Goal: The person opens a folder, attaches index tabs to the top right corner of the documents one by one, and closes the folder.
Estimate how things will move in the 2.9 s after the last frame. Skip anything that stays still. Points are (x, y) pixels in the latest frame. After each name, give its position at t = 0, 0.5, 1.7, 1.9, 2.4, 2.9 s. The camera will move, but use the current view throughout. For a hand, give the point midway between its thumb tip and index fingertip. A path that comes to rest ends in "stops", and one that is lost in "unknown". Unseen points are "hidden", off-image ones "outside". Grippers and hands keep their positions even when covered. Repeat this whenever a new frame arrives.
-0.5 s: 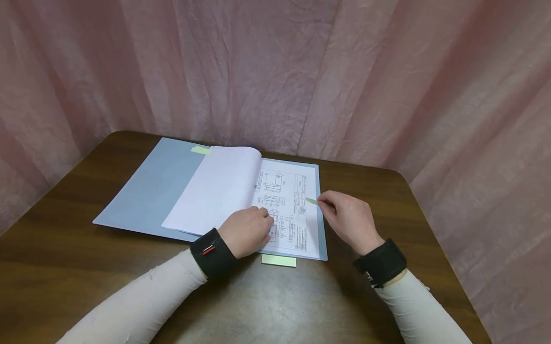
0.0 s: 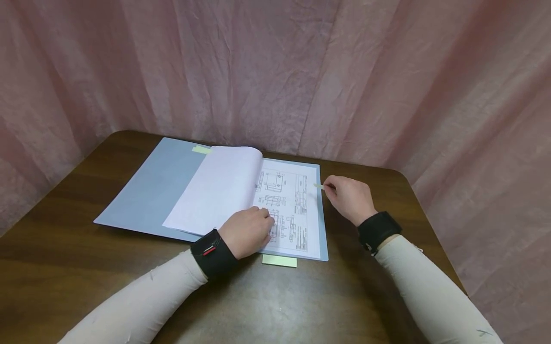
green index tab: (320, 186) (315, 178) stops
right hand: (322, 188) (318, 176) stops

